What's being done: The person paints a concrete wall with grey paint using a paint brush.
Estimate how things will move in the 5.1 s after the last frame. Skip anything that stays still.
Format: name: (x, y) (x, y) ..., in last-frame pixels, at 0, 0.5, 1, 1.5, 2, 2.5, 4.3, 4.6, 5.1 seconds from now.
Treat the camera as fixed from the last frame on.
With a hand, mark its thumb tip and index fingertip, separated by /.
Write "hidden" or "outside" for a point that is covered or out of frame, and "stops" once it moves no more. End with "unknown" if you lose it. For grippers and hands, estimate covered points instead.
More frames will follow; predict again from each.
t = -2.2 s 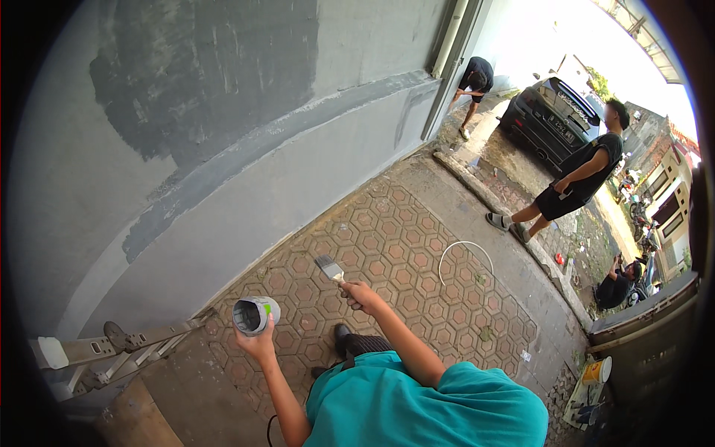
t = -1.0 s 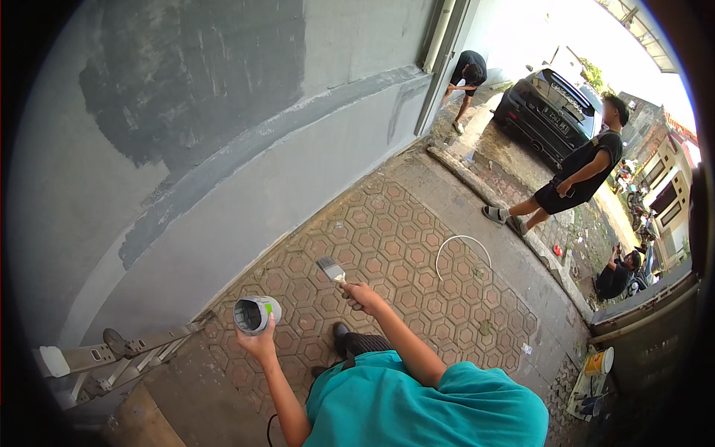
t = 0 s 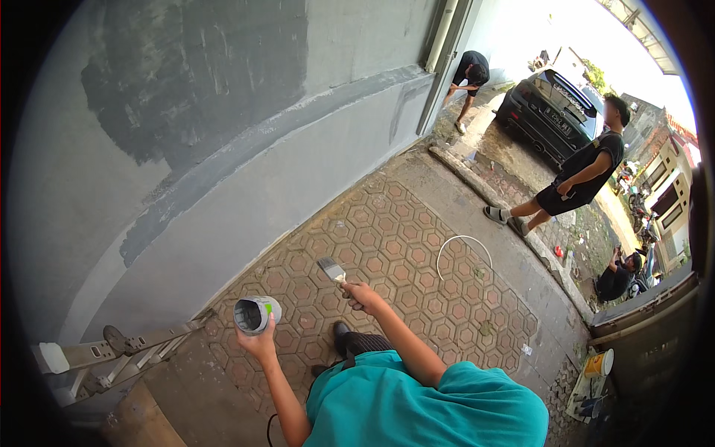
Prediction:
small grey paint container: (257, 314) (260, 314) (260, 312) (257, 295) (254, 282) (211, 249) (171, 196) (160, 205) (159, 205)
paint brush with wooden handle: (340, 278) (344, 279) (343, 280) (338, 262) (318, 251) (296, 233) (195, 167) (164, 185) (161, 181)
left hand: (270, 317)/(244, 308) (274, 317)/(248, 308) (274, 315)/(247, 305) (271, 296)/(245, 287) (266, 283)/(242, 276) (221, 250)/(202, 243) (179, 201)/(163, 189) (168, 213)/(154, 196) (167, 210)/(153, 198)
right hand: (342, 284)/(340, 290) (346, 286)/(345, 293) (344, 284)/(343, 293) (338, 266)/(336, 275) (318, 254)/(317, 262) (295, 237)/(293, 244) (207, 164)/(211, 162) (174, 182)/(176, 178) (168, 177)/(173, 175)

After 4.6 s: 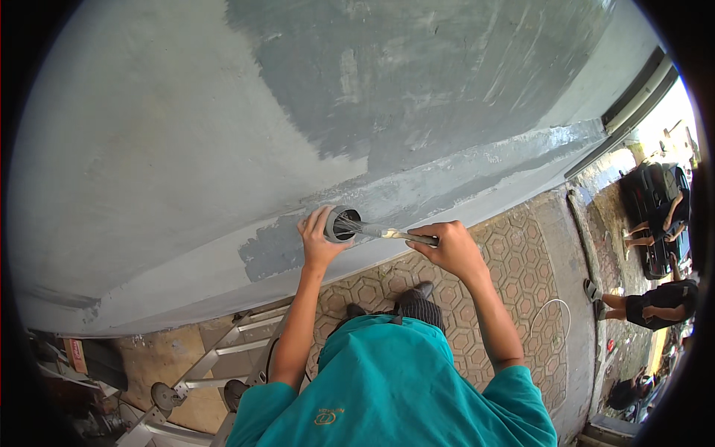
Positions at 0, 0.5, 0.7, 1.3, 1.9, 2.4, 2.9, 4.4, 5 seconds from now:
small grey paint container: (341, 225) (340, 225) (344, 224) (432, 189) (455, 179) (446, 182) (409, 205) (462, 190) (530, 183)
paint brush with wooden handle: (388, 232) (386, 226) (403, 214) (495, 184) (510, 165) (505, 164) (469, 192) (505, 206) (554, 211)
left hand: (351, 238)/(333, 208) (352, 236)/(329, 209) (356, 234)/(335, 208) (437, 209)/(427, 175) (457, 199)/(454, 166) (448, 200)/(442, 168) (415, 226)/(410, 188) (464, 206)/(462, 173) (530, 196)/(534, 170)
right hand: (415, 243)/(416, 232) (408, 233)/(414, 228) (428, 225)/(429, 222) (506, 192)/(508, 187) (516, 177)/(518, 172) (506, 167)/(511, 158) (468, 199)/(480, 183) (530, 212)/(527, 219) (560, 227)/(560, 227)

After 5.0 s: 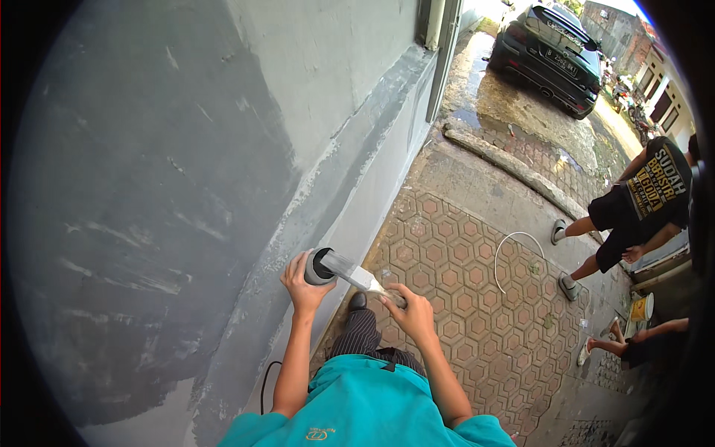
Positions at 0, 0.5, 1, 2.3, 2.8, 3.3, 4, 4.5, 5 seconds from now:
small grey paint container: (320, 267) (312, 213) (297, 232) (344, 296) (320, 313) (321, 269) (364, 236) (357, 227) (355, 242)
paint brush with wooden handle: (365, 282) (365, 192) (338, 150) (382, 107) (317, 213) (380, 109) (401, 92) (343, 156) (363, 124)
left hand: (333, 278)/(311, 251) (330, 211)/(300, 203) (313, 225)/(279, 229) (351, 282)/(332, 310) (330, 302)/(306, 324) (326, 265)/(310, 274) (370, 227)/(347, 240) (365, 220)/(343, 234) (362, 234)/(342, 250)
right hand: (384, 298)/(389, 289) (378, 196)/(381, 201) (354, 149)/(355, 146) (385, 123)/(384, 118) (336, 214)/(329, 208) (380, 126)/(379, 125) (401, 104)/(400, 100) (363, 160)/(356, 156) (373, 137)/(369, 131)

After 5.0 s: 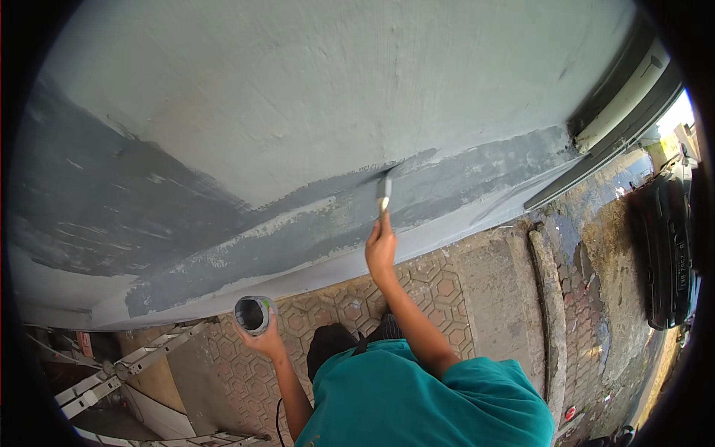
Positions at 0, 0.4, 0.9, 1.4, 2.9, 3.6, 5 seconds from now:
small grey paint container: (254, 315) (235, 303) (219, 293) (216, 301) (214, 304) (231, 300) (272, 314)
paint brush with wooden handle: (383, 202) (399, 201) (276, 259) (357, 205) (445, 195) (333, 199) (359, 208)
left hand: (268, 313)/(237, 313) (248, 302)/(220, 299) (231, 295)/(205, 287) (229, 303)/(205, 292) (226, 305)/(202, 297) (243, 303)/(217, 292) (289, 313)/(256, 311)
right hand: (377, 228)/(383, 215) (402, 223)/(406, 214) (292, 272)/(293, 262) (356, 227)/(363, 220) (429, 212)/(433, 208) (345, 219)/(350, 212) (374, 229)/(376, 217)

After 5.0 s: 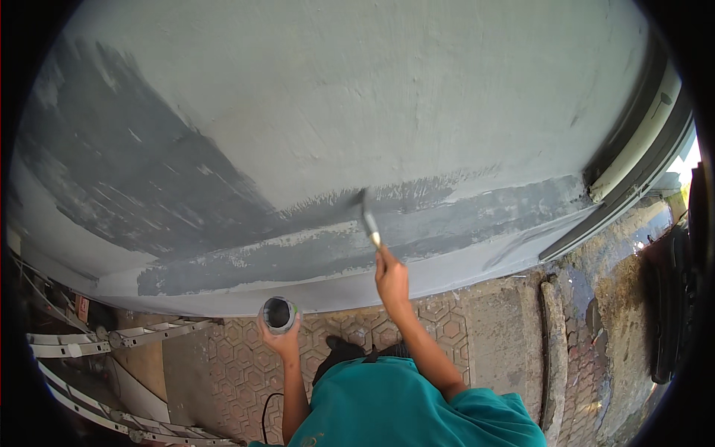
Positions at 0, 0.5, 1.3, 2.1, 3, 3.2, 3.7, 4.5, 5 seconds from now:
small grey paint container: (278, 315) (267, 363) (248, 427) (257, 437) (274, 351) (268, 345) (267, 335) (265, 345) (270, 349)
paint brush with wooden handle: (373, 232) (439, 216) (305, 298) (276, 376) (301, 300) (305, 297) (329, 297) (294, 344) (303, 334)
left hand: (294, 317)/(263, 310) (285, 360)/(258, 359) (260, 424)/(240, 425) (268, 436)/(249, 436) (288, 359)/(261, 353) (287, 351)/(256, 345) (283, 342)/(254, 333) (279, 352)/(248, 342) (288, 355)/(256, 346)
right hand: (384, 254)/(388, 244) (434, 235)/(440, 227) (323, 310)/(324, 306) (275, 368)/(273, 361) (319, 279)/(322, 270) (329, 277)/(331, 267) (358, 290)/(369, 280) (320, 344)/(329, 328) (327, 325)/(336, 310)

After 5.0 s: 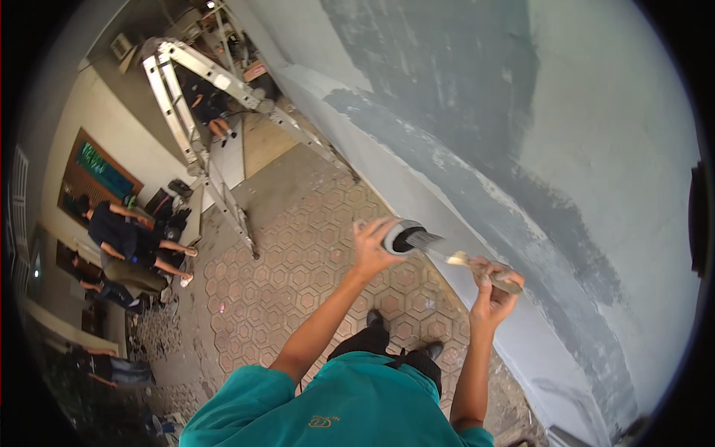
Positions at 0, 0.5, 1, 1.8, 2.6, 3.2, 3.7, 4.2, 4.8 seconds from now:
small grey paint container: (403, 237) (416, 252) (409, 246) (267, 278) (205, 330) (225, 360) (316, 290) (461, 231) (470, 188)
paint brush with wooden handle: (457, 259) (427, 262) (423, 252) (269, 278) (195, 327) (215, 354) (324, 276) (500, 238) (511, 253)
left hand: (406, 256)/(398, 223) (417, 267)/(412, 235) (409, 260)/(403, 230) (277, 289)/(253, 268) (219, 338)/(191, 325) (240, 363)/(210, 360) (332, 305)/(300, 279) (458, 253)/(463, 214) (470, 204)/(472, 175)
right hand: (480, 276)/(498, 275) (424, 269)/(436, 266) (432, 253)/(442, 249) (273, 279)/(273, 272) (197, 326)/(195, 318) (216, 351)/(215, 344) (329, 262)/(336, 254) (525, 245)/(534, 248) (513, 288)/(511, 280)

